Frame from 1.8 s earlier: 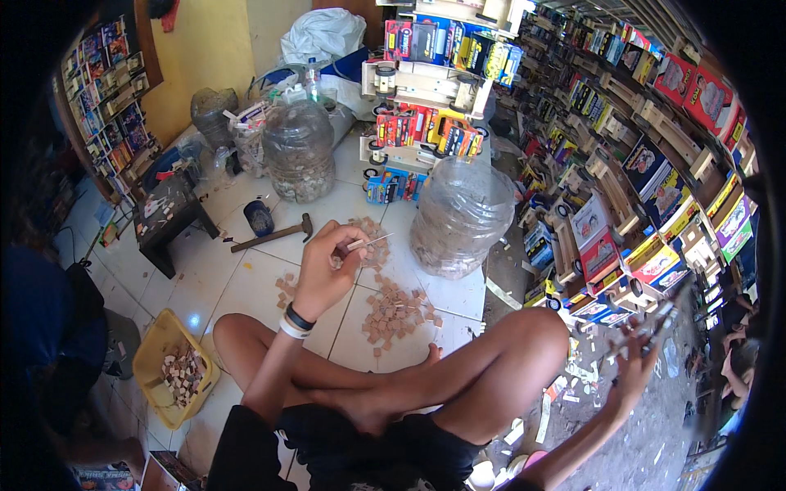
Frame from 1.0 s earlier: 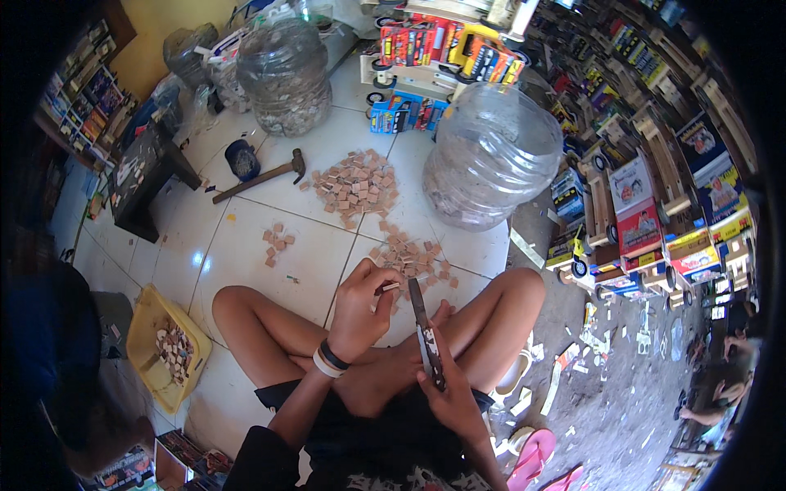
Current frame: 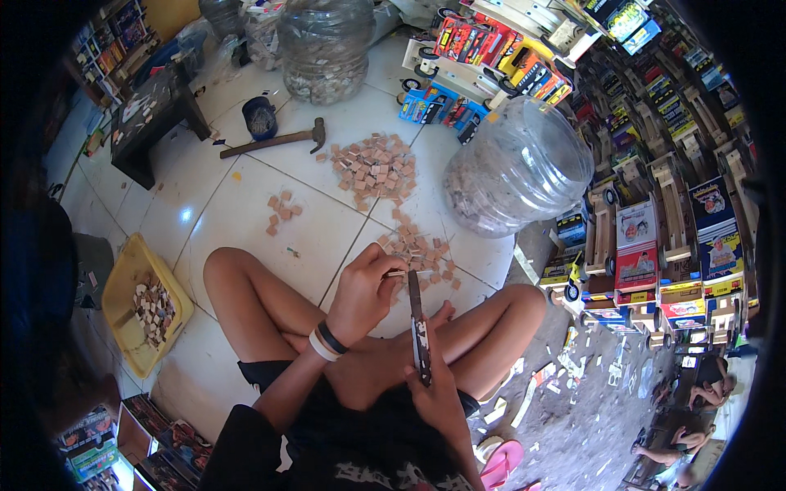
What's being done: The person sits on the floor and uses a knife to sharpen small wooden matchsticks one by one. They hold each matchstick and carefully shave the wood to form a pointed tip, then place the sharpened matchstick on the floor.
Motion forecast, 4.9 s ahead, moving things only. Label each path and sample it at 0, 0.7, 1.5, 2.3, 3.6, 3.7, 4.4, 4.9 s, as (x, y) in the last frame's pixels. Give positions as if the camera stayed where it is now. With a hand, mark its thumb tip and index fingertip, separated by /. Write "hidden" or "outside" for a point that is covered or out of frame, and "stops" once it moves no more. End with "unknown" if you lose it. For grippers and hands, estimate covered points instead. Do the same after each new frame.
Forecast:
metal pliers with worn handles: (419, 325) (395, 323) (407, 327) (403, 334) (392, 342) stops
small wooden square with a nail: (394, 273) (366, 269) (366, 272) (374, 277) (370, 286) (369, 286) (372, 297) (374, 298)
left hand: (390, 280)/(402, 267) (369, 269)/(373, 261) (367, 267)/(372, 269) (369, 277)/(382, 268) (367, 290)/(374, 285) (366, 290)/(374, 290) (369, 302)/(376, 298) (369, 305)/(376, 297)
right hand: (410, 369)/(427, 321) (393, 361)/(410, 316) (400, 359)/(415, 317) (397, 376)/(400, 339) (386, 380)/(382, 349) (385, 382)/(376, 351) (389, 379)/(375, 355) (381, 377)/(370, 361)

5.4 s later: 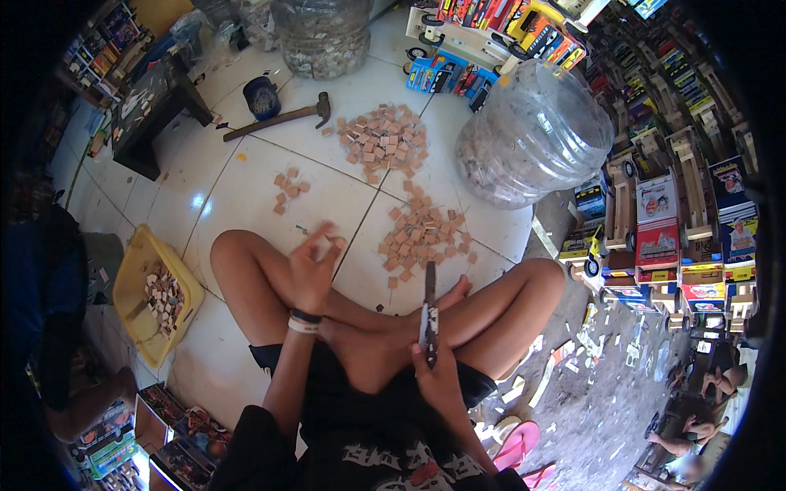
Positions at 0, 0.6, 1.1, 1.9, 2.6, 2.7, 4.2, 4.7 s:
metal pliers with worn handles: (430, 314) (445, 308) (422, 321) (422, 317) (413, 317) (414, 313) (424, 311) (423, 312)
small wooden square with a nail: (312, 228) (256, 189) stops
small wooden square with a nail: (393, 282) (392, 269) (392, 258) (399, 265) (394, 260) (391, 260) (385, 252) (383, 253)
left hand: (342, 246)/(339, 237) (387, 266)/(387, 253) (392, 262)/(399, 248) (396, 270)/(405, 259) (397, 265)/(401, 248) (397, 263)/(400, 247) (383, 247)/(390, 244) (379, 248)/(386, 244)
right hand: (413, 344)/(422, 333) (428, 339)/(430, 327) (414, 354)/(422, 332) (413, 351)/(422, 329) (401, 356)/(418, 307) (399, 356)/(418, 304) (417, 351)/(429, 304) (418, 349)/(432, 300)

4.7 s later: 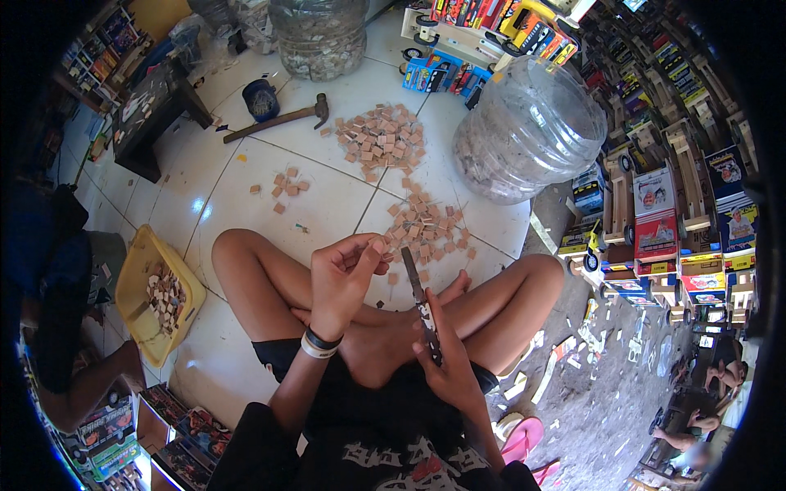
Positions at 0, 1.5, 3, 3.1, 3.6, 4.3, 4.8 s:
metal pliers with worn handles: (422, 306) (411, 314) (408, 317) (406, 316) (461, 306) (439, 310) (414, 313)
small wooden square with a nail: (381, 247) (388, 245) (385, 270) (381, 267) (343, 198) (306, 128) (306, 128)
small wooden square with a nail: (393, 279) (393, 279) (393, 279) (393, 279) (393, 279) (361, 254) (387, 263)
left hand: (377, 242)/(384, 239) (379, 254)/(398, 238) (389, 278)/(393, 274) (385, 276)/(388, 275) (319, 234)/(300, 219) (366, 253)/(372, 246) (384, 267)/(382, 254)
right hand: (418, 343)/(431, 293) (411, 358)/(420, 302) (380, 366)/(379, 358) (382, 359)/(386, 357) (440, 336)/(444, 326) (425, 341)/(425, 333) (404, 350)/(410, 335)

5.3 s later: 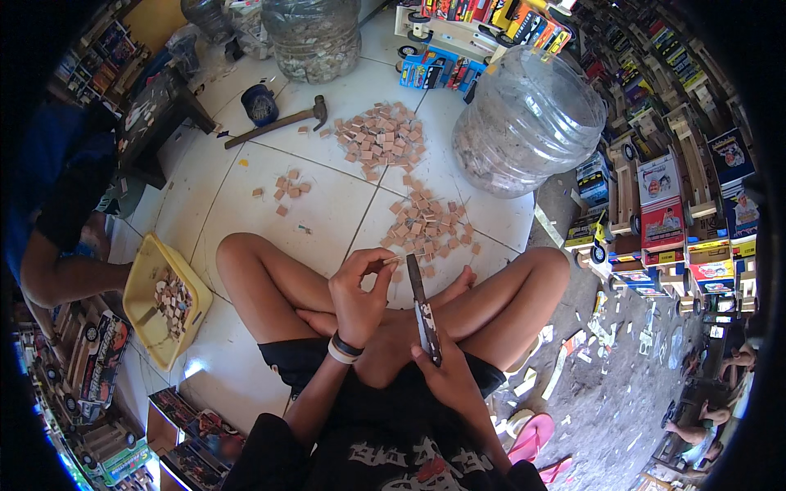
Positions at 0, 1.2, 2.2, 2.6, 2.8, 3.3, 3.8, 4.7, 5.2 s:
metal pliers with worn handles: (422, 309) (420, 309) (419, 310) (419, 310) (418, 309) (412, 309) (408, 314) (421, 308) (416, 310)
small wooden square with a nail: (391, 260) (388, 260) (388, 261) (386, 261) (387, 261) (382, 258) (378, 257) (364, 250) (368, 255)
left hand: (389, 265)/(387, 254) (386, 266)/(385, 254) (386, 266)/(386, 254) (386, 266)/(384, 254) (385, 266)/(384, 254) (386, 262)/(384, 251) (380, 262)/(379, 249) (364, 247)/(368, 242) (368, 252)/(371, 246)
right hand: (413, 348)/(422, 335) (412, 349)/(421, 331) (411, 350)/(419, 329) (411, 351)/(419, 330) (411, 351)/(419, 331) (404, 351)/(422, 298) (399, 364)/(403, 325) (419, 343)/(427, 297) (413, 346)/(422, 299)

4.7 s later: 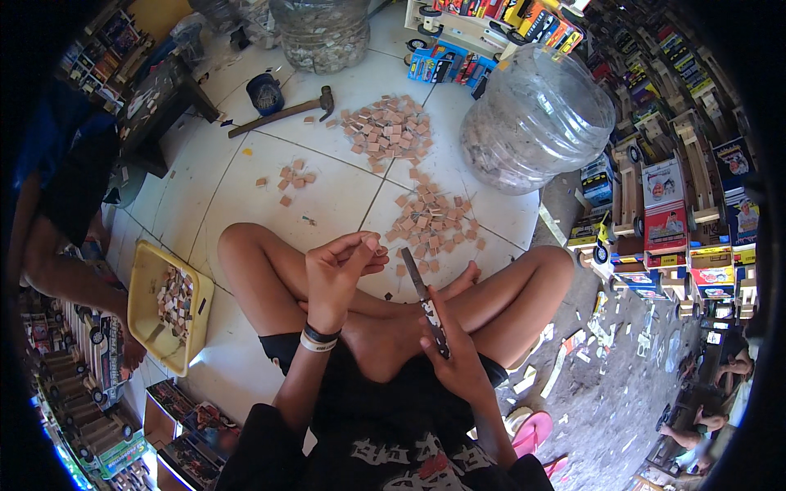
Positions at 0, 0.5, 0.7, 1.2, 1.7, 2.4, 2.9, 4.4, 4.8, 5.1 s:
metal pliers with worn handles: (426, 303) (421, 304) (413, 311) (408, 326) (406, 320) (409, 321) (431, 300) (411, 298) (414, 295) (450, 293)
small wooden square with a nail: (371, 243) (375, 248) (365, 254) (376, 264) (376, 258) (392, 252) hidden (384, 255) (368, 253) hidden
left hand: (371, 240)/(375, 235) (375, 244)/(378, 239) (373, 260)/(399, 247) (389, 278)/(403, 266) (382, 273)/(396, 263) (390, 253)/(398, 245) (169, 187)/(176, 179) (381, 260)/(386, 251) (366, 256)/(369, 248) (328, 219)/(314, 209)
right hand: (423, 338)/(433, 291) (418, 341)/(427, 294) (414, 361)/(403, 329) (421, 375)/(395, 344) (404, 355)/(415, 304) (405, 366)/(402, 341) (427, 346)/(429, 315) (398, 351)/(388, 330) (405, 329)/(414, 320) (434, 326)/(440, 315)

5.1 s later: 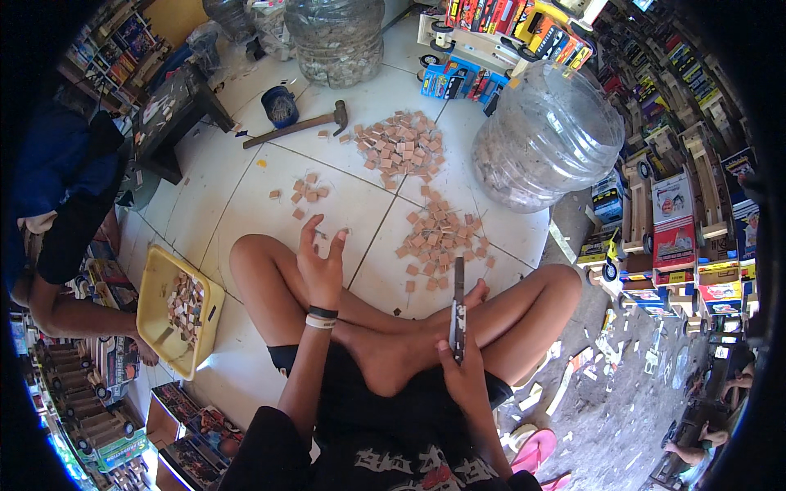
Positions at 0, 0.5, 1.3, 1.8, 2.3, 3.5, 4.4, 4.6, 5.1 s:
metal pliers with worn handles: (458, 311) (462, 313) (438, 318) (436, 321) (437, 313) (436, 329) (430, 331) (433, 321) (427, 325)
small wooden square with a nail: (410, 286) (412, 280) (416, 270) (418, 268) (405, 261) (407, 270) (402, 266) (400, 269) (400, 279)
left hand: (339, 233)/(326, 223) (418, 281)/(410, 268) (412, 272)/(408, 261) (415, 274)/(416, 259) (400, 266)/(400, 251) (394, 277)/(418, 260) (400, 275)/(413, 263) (401, 274)/(405, 272) (401, 284)/(404, 282)
right hand: (441, 342)/(447, 332) (445, 345)/(447, 333) (427, 354)/(441, 316) (422, 364)/(431, 327) (432, 346)/(451, 302) (440, 376)/(429, 331) (426, 373)/(435, 322) (426, 370)/(429, 320) (425, 373)/(421, 327)

